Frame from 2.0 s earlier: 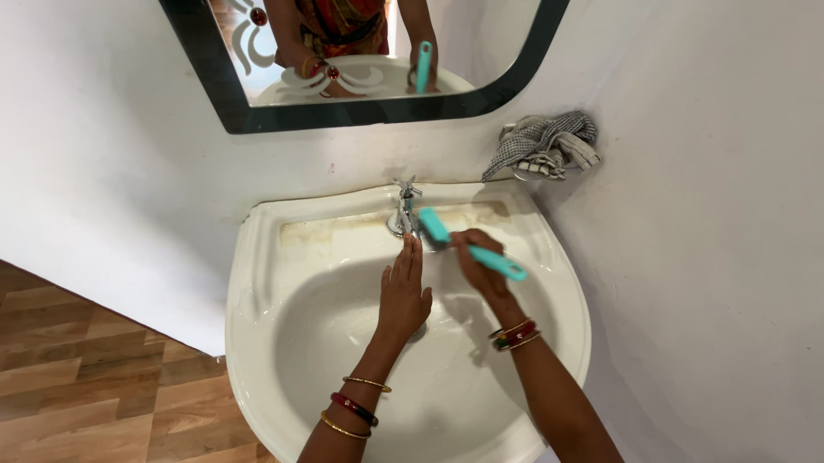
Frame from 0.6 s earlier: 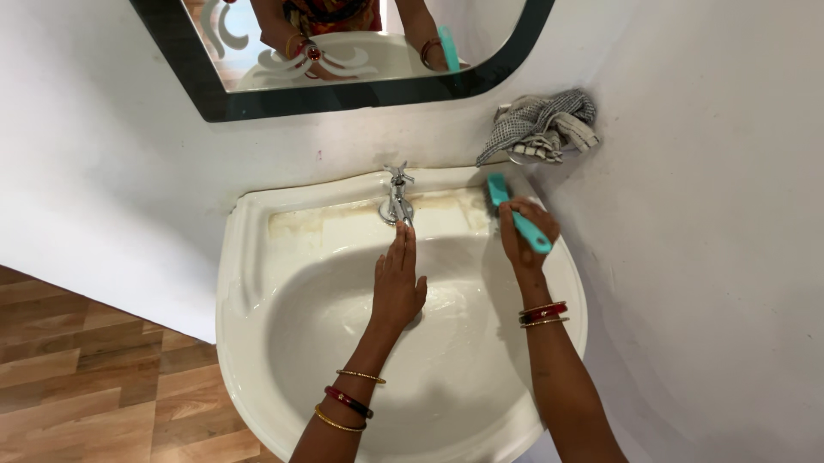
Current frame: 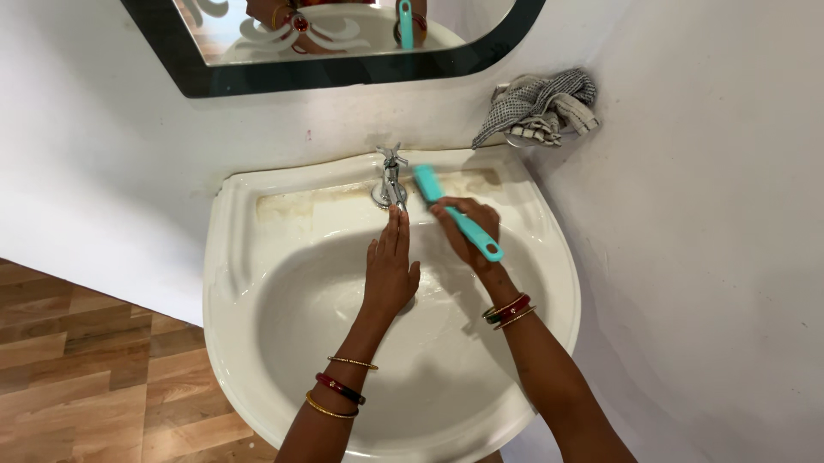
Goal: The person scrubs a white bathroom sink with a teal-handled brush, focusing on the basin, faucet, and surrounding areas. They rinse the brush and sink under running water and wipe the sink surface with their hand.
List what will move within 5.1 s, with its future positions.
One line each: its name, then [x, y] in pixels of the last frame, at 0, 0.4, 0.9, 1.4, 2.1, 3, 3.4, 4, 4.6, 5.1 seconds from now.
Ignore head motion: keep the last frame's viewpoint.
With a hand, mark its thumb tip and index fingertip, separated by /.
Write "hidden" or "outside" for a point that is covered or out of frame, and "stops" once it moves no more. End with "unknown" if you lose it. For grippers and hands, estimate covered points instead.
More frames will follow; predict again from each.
teal scrub brush: [455, 215] [457, 208] [445, 217] [466, 211] [471, 210] [491, 201] [493, 200] [486, 210] [500, 198] [468, 203]
left hand: [416, 265]/[402, 212] [415, 264]/[400, 210] [414, 265]/[400, 212] [416, 264]/[403, 211] [416, 264]/[403, 210] [396, 235]/[407, 229] [379, 228]/[377, 213] [399, 245]/[394, 220] [402, 248]/[392, 216] [333, 261]/[309, 236]
right hand: [445, 203]/[446, 203] [439, 207]/[450, 194] [437, 211]/[436, 204] [452, 203]/[451, 197] [460, 198]/[456, 195] [463, 196]/[458, 192] [473, 190]/[467, 188] [470, 198]/[458, 204] [491, 184]/[480, 188] [460, 190]/[453, 194]

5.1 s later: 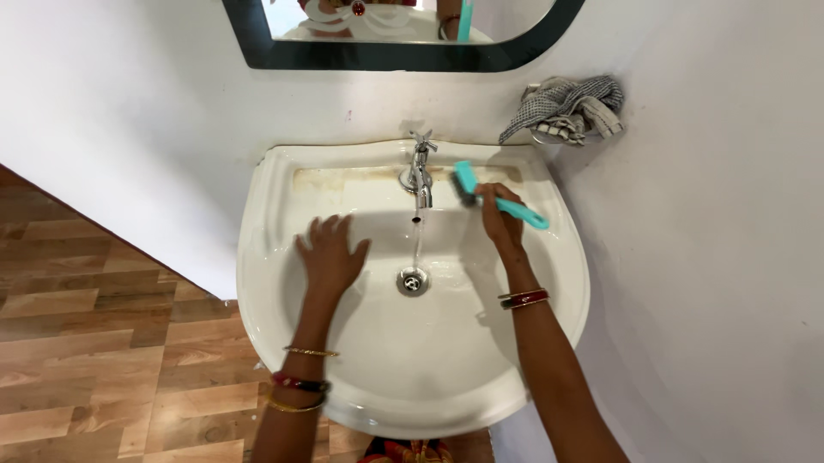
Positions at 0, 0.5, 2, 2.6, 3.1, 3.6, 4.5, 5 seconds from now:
teal scrub brush: [497, 201] [480, 188] [407, 262] [332, 189] [305, 196] [332, 196] [436, 306] [437, 261]
left hand: [363, 244]/[343, 218] [290, 279]/[255, 242] [284, 275]/[240, 243] [291, 274]/[247, 244] stops
right hand: [491, 187]/[483, 191] [472, 177]/[465, 182] [394, 252]/[388, 250] [329, 187]/[330, 189] [304, 197]/[306, 190] [318, 196]/[318, 193] [407, 272]/[420, 246] [399, 276]/[386, 255]

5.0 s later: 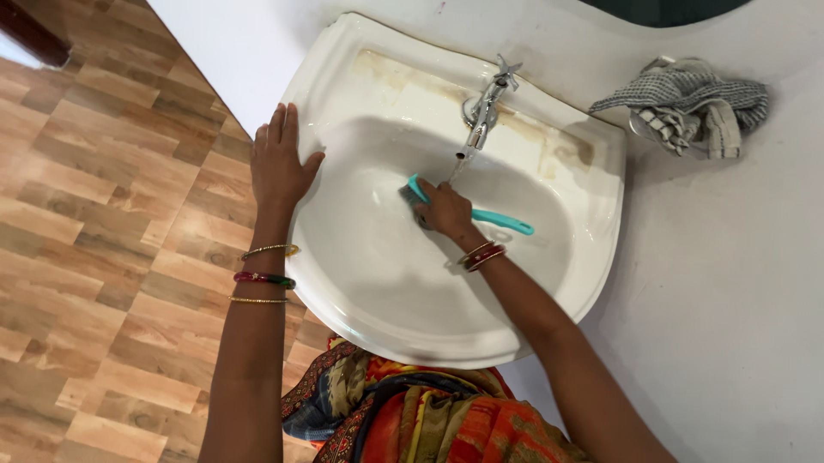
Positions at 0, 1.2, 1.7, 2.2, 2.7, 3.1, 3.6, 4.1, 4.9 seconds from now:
teal scrub brush: [466, 211] [450, 282] [491, 283] [547, 254] [503, 242] [376, 255] [441, 213] [466, 228] [472, 214]
left hand: [321, 157]/[289, 105] [326, 157]/[294, 106] [325, 159]/[294, 110] [330, 161]/[300, 111] [325, 155]/[296, 106] [319, 146]/[293, 107] [323, 147]/[302, 114] [493, 99]/[503, 72] [440, 136]/[474, 101]
right hand: [422, 209]/[419, 182] [418, 294]/[397, 276] [455, 304]/[435, 287] [493, 277]/[499, 270] [471, 223]/[473, 200] [354, 249]/[345, 228] [407, 201]/[409, 184] [429, 221]/[430, 209] [433, 214]/[433, 198]

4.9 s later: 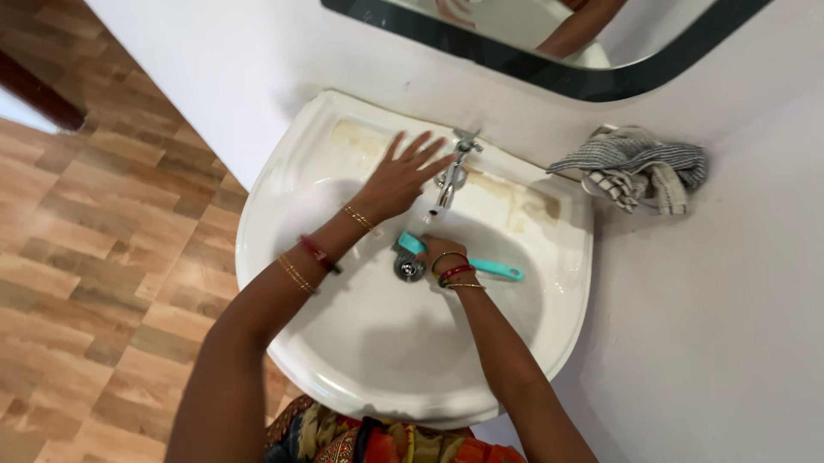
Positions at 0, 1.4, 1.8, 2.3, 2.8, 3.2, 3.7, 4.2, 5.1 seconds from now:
teal scrub brush: [458, 258] [358, 268] [451, 284] [474, 315] [424, 323] [420, 317] [453, 323] [531, 299] [490, 332]
left hand: [417, 186]/[447, 154] [283, 207]/[264, 179] [287, 212]/[262, 178] [291, 211]/[258, 173] [286, 214]/[255, 174] [287, 213]/[256, 171] [283, 211]/[254, 171] [289, 216]/[260, 174] [288, 217]/[270, 179]
right hand: [418, 258]/[420, 242] [343, 267]/[349, 238] [418, 267]/[406, 233] [414, 319]/[409, 291] [391, 341]/[377, 313] [394, 337]/[376, 313] [399, 348]/[382, 317] [468, 308]/[467, 285] [437, 357]/[435, 339]

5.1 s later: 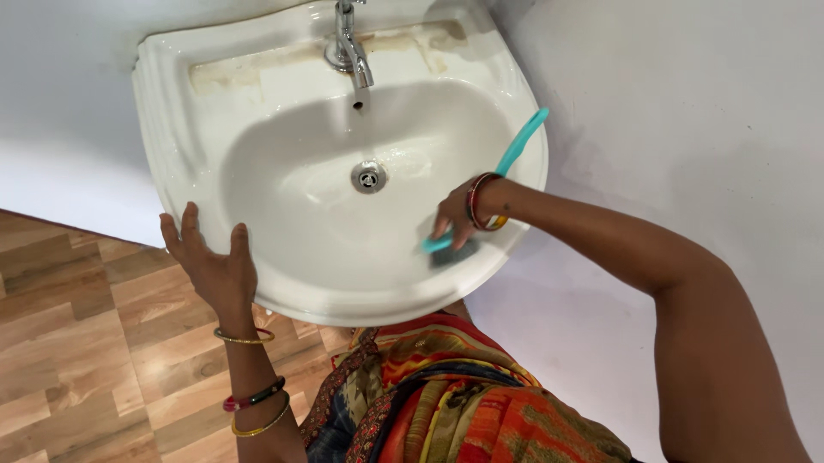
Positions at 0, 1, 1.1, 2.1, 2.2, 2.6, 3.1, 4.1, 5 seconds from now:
teal scrub brush: [489, 186] [474, 154] [473, 142] [394, 153] [400, 155] [394, 160] [387, 152] [405, 147] [423, 145]
left hand: [243, 230]/[191, 207] [347, 134]/[316, 98] [357, 132]/[326, 97] [290, 105]/[256, 107] [290, 102]/[257, 105] [294, 100]/[255, 103] [298, 102]/[255, 104] [310, 129]/[263, 102] [306, 131]/[261, 101]
right hand: [466, 240]/[451, 231] [432, 152]/[419, 131] [430, 140]/[418, 118] [367, 154]/[343, 150] [369, 157]/[345, 156] [357, 161]/[338, 159] [350, 156]/[334, 150] [361, 156]/[347, 149] [386, 149]/[377, 148]

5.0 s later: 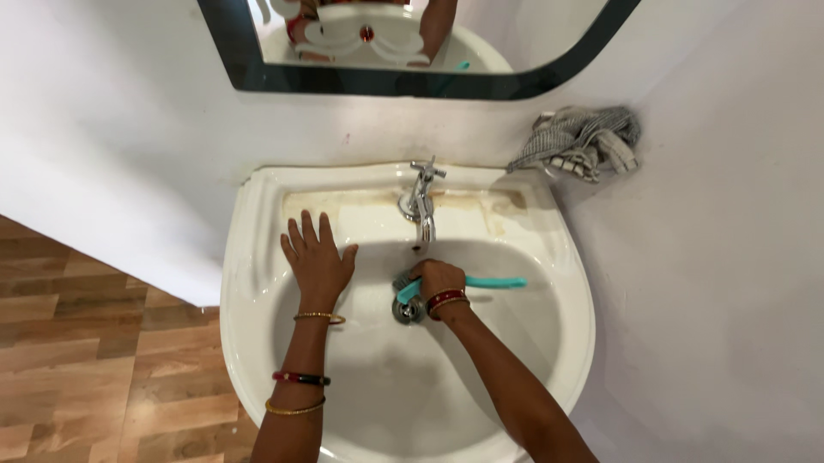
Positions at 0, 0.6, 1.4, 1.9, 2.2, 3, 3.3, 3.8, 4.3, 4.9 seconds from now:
teal scrub brush: [458, 282] [492, 272] [477, 287] [552, 262] [538, 259] [538, 279] [436, 298] [404, 349] [473, 345] [491, 356]
left hand: [353, 248]/[321, 216] [352, 246]/[319, 214] [351, 245]/[325, 213] [351, 247]/[326, 215] [350, 246]/[327, 214] [354, 245]/[333, 213] [354, 244]/[335, 212] [353, 244]/[333, 213] [313, 300]/[299, 260] [268, 278]/[243, 246]
right hand: [423, 278]/[414, 274] [450, 263]/[443, 255] [441, 284]/[435, 275] [507, 286]/[505, 279] [505, 276]/[487, 262] [497, 289]/[485, 274] [405, 289]/[394, 282] [355, 349]/[354, 339] [425, 342]/[427, 337] [446, 367]/[434, 353]

